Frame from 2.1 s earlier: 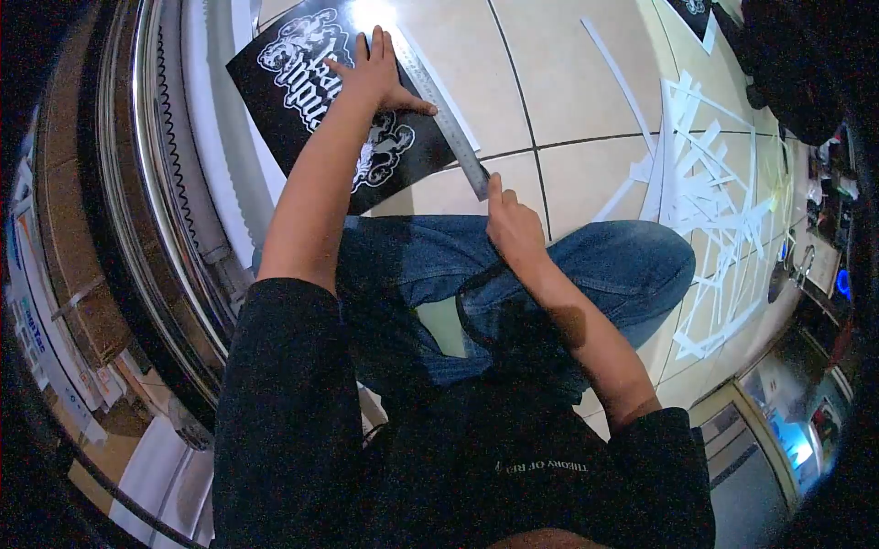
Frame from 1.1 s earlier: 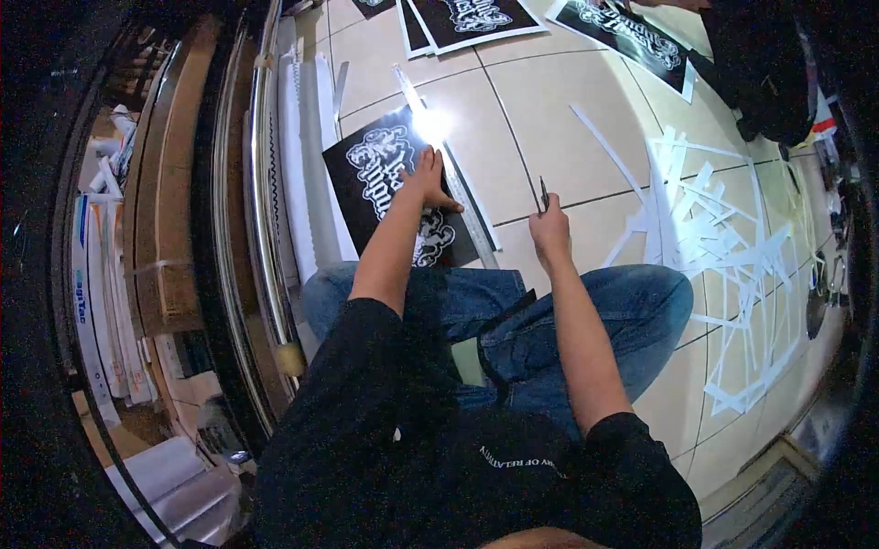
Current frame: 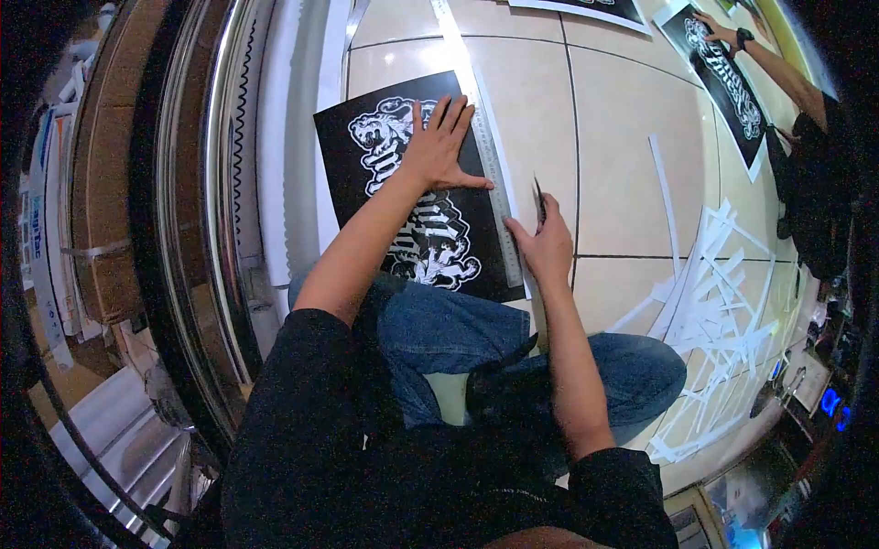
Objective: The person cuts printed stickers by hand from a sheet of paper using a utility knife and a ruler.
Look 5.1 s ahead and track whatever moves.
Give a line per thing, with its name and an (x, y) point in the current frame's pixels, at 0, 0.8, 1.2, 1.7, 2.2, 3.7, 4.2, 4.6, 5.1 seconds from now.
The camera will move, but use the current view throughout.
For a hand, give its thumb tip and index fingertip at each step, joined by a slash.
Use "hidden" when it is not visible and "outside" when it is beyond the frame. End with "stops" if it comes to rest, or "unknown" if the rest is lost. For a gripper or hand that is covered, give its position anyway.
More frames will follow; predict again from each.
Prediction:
black utility knife: (540, 203) (543, 200) (543, 202) (546, 203) (546, 203) (545, 201) (508, 82) (473, 71) (476, 78)
right hand: (512, 221)/(546, 198) (512, 219)/(545, 193) (509, 222)/(546, 197) (508, 225)/(548, 200) (509, 224)/(550, 200) (515, 227)/(552, 197) (515, 108)/(521, 86) (476, 94)/(486, 75) (479, 100)/(488, 87)

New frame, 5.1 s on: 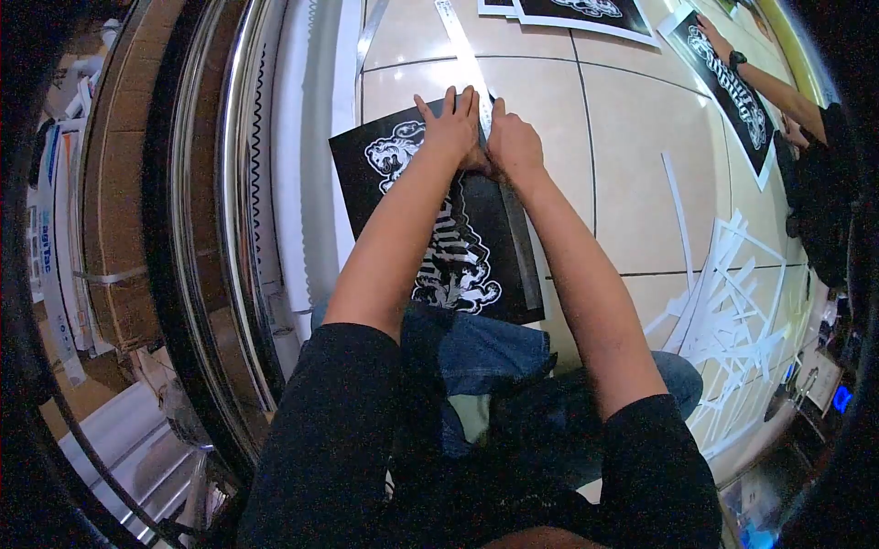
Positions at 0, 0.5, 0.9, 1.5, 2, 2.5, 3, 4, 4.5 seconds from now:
black printed sticker sheet: (437, 217) (437, 217) (437, 217) (437, 217) (436, 211) (514, 196) (510, 197) outside (683, 160)
long steel ruler: (485, 126) (485, 126) (485, 126) (485, 126) (485, 126) (520, 142) (552, 133) (641, 308) (641, 308)
black utility knife: (492, 99) (504, 132) (526, 207) (689, 253) (612, 237) (693, 280) (639, 243) (684, 253) (766, 297)
white paper strip: hidden hidden (511, 164) (646, 265) (679, 278) (677, 271) (680, 272) (680, 272) hidden
left hand: (473, 131)/(474, 95) (492, 176)/(472, 94) unknown
right hand: (496, 122)/(504, 107) (500, 162)/(516, 135) (530, 241)/(537, 207) (679, 273)/(692, 252) (609, 248)/(630, 225) (685, 272)/(703, 279) (610, 255)/(642, 240) (673, 273)/(663, 243) (745, 302)/(746, 295)

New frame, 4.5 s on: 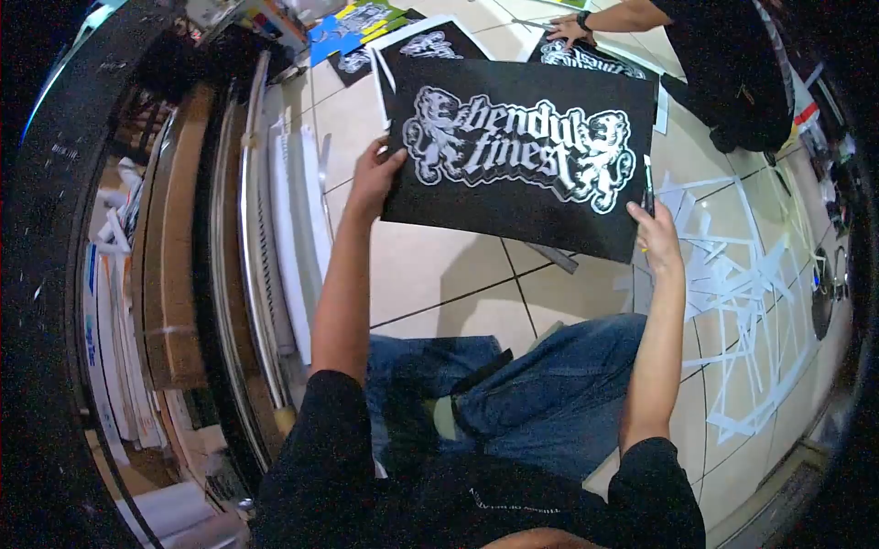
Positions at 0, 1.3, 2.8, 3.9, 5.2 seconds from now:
black printed sticker sheet: (519, 148) (593, 148) stops
long steel ruler: (549, 254) (435, 199) (412, 186) (383, 225) (399, 220)
black utility knife: (650, 189) (530, 210) (500, 209) (453, 258) (450, 268)
black printed sticker sheet with white border: (434, 45) (338, 57) (340, 263) stops
left hand: (404, 149)/(399, 138) (300, 107)/(299, 111) (422, 266)/(391, 238) (399, 236)/(381, 213) (402, 233)/(384, 201)
right hand: (630, 204)/(634, 202) (522, 242)/(535, 206) (497, 231)/(506, 222) (445, 276)/(454, 266) (434, 283)/(452, 281)

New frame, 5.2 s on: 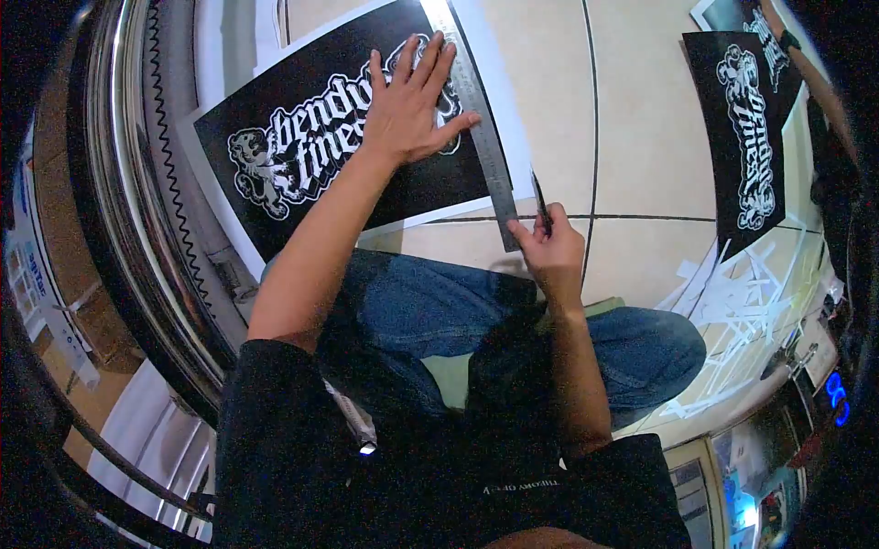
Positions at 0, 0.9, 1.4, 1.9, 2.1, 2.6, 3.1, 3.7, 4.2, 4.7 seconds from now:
long steel ruler: (468, 85) (477, 102) (474, 99) (479, 117) (484, 130) (488, 144) (488, 140) (462, 64) (451, 32) (447, 23)
right hand: (511, 222)/(538, 227) (515, 211)/(540, 223) (511, 211)/(537, 222) (513, 212)/(540, 222) (513, 211)/(540, 223) (513, 213)/(540, 222) (513, 204)/(541, 217) stops

